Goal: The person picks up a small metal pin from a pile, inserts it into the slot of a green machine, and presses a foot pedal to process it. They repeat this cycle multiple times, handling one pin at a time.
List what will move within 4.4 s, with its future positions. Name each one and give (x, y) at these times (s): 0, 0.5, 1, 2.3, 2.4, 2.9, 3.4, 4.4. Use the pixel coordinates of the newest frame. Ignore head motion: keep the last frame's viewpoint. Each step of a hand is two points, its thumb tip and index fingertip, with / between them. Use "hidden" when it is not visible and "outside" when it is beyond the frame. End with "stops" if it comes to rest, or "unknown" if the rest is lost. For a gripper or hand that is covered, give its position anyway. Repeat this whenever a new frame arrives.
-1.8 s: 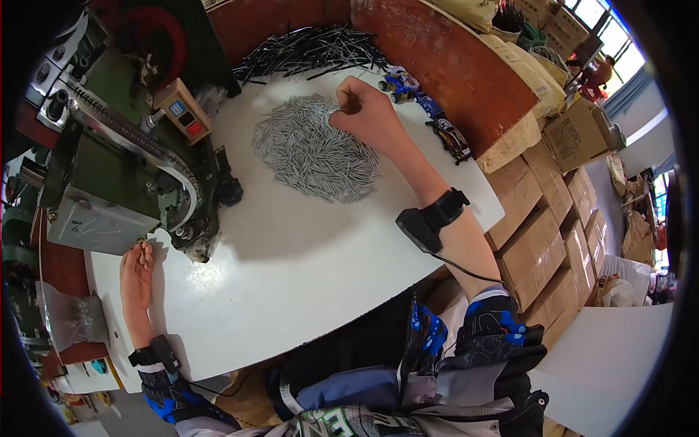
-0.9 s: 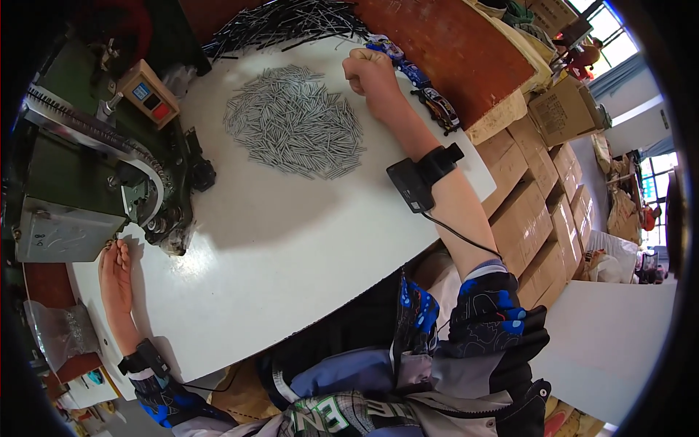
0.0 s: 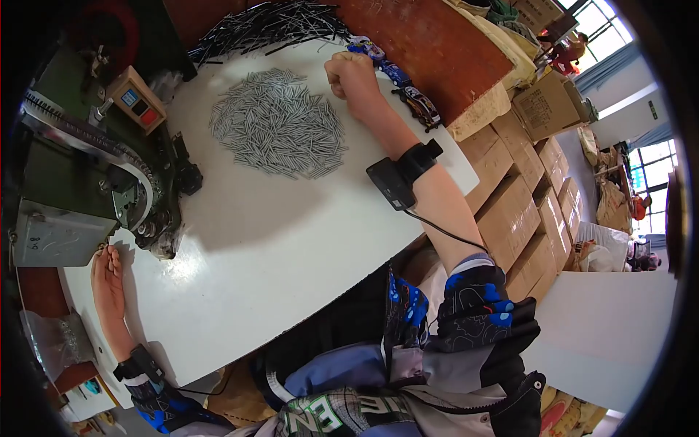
left hand: (100, 253)/(107, 241) (99, 252)/(107, 242) (91, 253)/(94, 258) unknown
right hand: (330, 71)/(347, 74) (326, 72)/(341, 78) (327, 70)/(340, 78) (324, 71)/(332, 80) (324, 70)/(333, 79) (323, 73)/(341, 80) (324, 71)/(342, 79) (333, 70)/(347, 73)

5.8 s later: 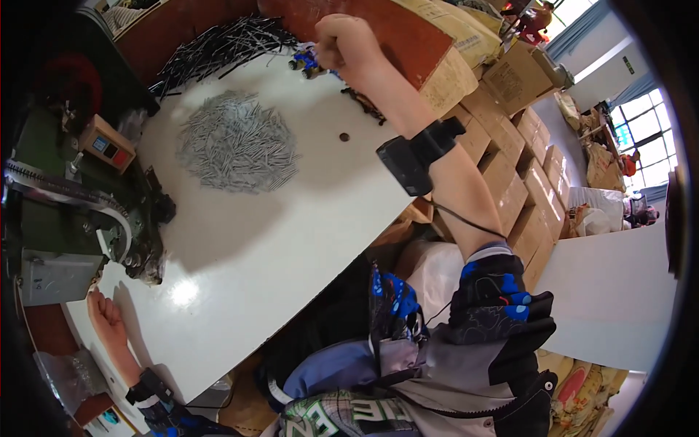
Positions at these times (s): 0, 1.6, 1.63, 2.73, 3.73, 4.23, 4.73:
right hand: (319, 37)/(331, 41) (317, 123)/(346, 120) (318, 122)/(347, 119) (404, 81)/(433, 92) (437, 256)/(413, 227) (381, 211)/(359, 183) (331, 165)/(314, 143)

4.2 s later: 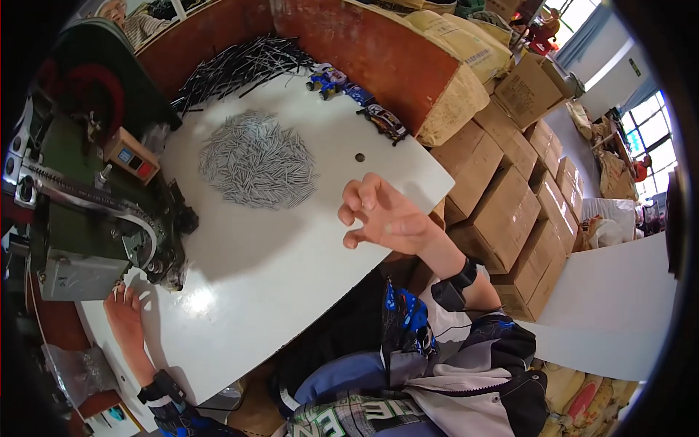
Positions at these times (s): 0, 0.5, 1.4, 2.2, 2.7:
right hand: (395, 231)/(375, 205) (349, 189)/(333, 166) (282, 108)/(281, 101) (287, 108)/(285, 105) (281, 118)/(277, 116)

